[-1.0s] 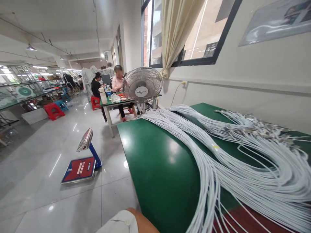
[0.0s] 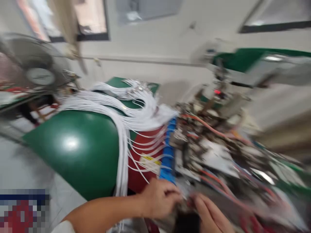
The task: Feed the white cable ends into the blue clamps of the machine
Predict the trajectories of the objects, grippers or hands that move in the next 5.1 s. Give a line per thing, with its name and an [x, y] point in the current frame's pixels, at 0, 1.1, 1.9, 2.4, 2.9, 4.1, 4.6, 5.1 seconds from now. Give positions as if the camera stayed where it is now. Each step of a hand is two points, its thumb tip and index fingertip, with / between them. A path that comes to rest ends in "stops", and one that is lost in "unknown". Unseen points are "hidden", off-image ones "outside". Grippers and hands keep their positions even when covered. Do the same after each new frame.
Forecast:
white cable: [142, 174] [143, 170] [142, 169] [142, 167] [142, 167] [133, 169] [133, 168] [138, 164]
left hand: [182, 197]/[186, 202] [183, 196]/[180, 202] [179, 195]/[181, 201] [179, 191]/[179, 194] [181, 193]/[183, 189] [162, 178]/[167, 182] [162, 178]/[166, 182] [162, 214]/[162, 215]
right hand: [194, 198]/[190, 197] [192, 199]/[186, 199] [190, 199]/[186, 199] [187, 197]/[183, 199] [187, 194]/[185, 199] [184, 186]/[182, 193] [183, 183]/[183, 196] [215, 205]/[203, 211]

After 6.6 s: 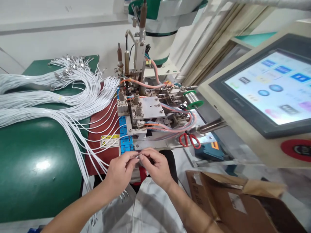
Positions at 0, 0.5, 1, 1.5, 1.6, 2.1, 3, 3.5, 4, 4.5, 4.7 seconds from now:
white cable: [101, 161] [100, 159] [100, 159] [100, 161] [100, 161] [100, 156] [95, 158] [94, 161] [93, 161] [99, 154] [99, 154]
left hand: [134, 159]/[137, 154] [133, 158]/[136, 157] [132, 157]/[135, 158] [134, 161]/[135, 170] [134, 161]/[135, 169] [132, 156]/[134, 151] [122, 151]/[126, 151] [121, 149]/[126, 150] [121, 150]/[126, 151] [121, 191]/[118, 192] [123, 186]/[123, 193]
right hand: [142, 155]/[139, 159] [142, 153]/[139, 155] [139, 154]/[137, 157] [141, 161]/[140, 164] [141, 160]/[140, 163] [140, 154]/[137, 157] [138, 148]/[137, 151] [136, 144]/[138, 151] [136, 143]/[140, 152] [154, 141]/[150, 151] [155, 144]/[150, 154]

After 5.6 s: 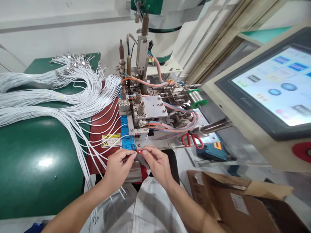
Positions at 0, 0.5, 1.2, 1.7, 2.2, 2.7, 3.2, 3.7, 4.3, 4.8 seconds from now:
left hand: [134, 155]/[137, 155] [134, 155]/[136, 156] [133, 155]/[132, 156] [133, 154]/[132, 150] [132, 153]/[132, 146] [123, 149]/[129, 150] [121, 149]/[128, 151] [122, 149]/[127, 151] [121, 151]/[126, 152] [120, 151]/[127, 148]
right hand: [143, 151]/[139, 153] [140, 153]/[138, 156] [139, 152]/[136, 157] [138, 153]/[136, 155] [139, 151]/[138, 153] [140, 147]/[139, 151] [139, 145]/[139, 151] [139, 143]/[141, 152] [138, 143]/[141, 152] [145, 139]/[143, 147]

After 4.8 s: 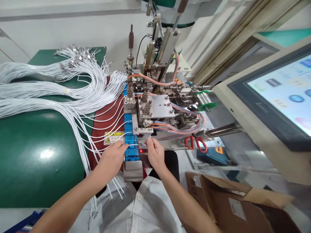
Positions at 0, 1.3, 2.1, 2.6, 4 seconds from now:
left hand: [123, 149]/[129, 146] [139, 157]/[142, 155] [137, 156]/[140, 158] [136, 155]/[137, 157] [135, 154]/[137, 155]
right hand: [149, 139]/[146, 146] [152, 152]/[147, 152] [143, 154]/[141, 157] [142, 153]/[140, 155] [141, 155]/[139, 158]

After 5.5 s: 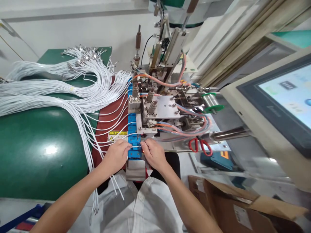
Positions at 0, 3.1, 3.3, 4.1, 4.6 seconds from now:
white cable: [103, 151] hidden hidden [107, 146] [107, 146]
white cable: hidden hidden [107, 160] [107, 152] [107, 152]

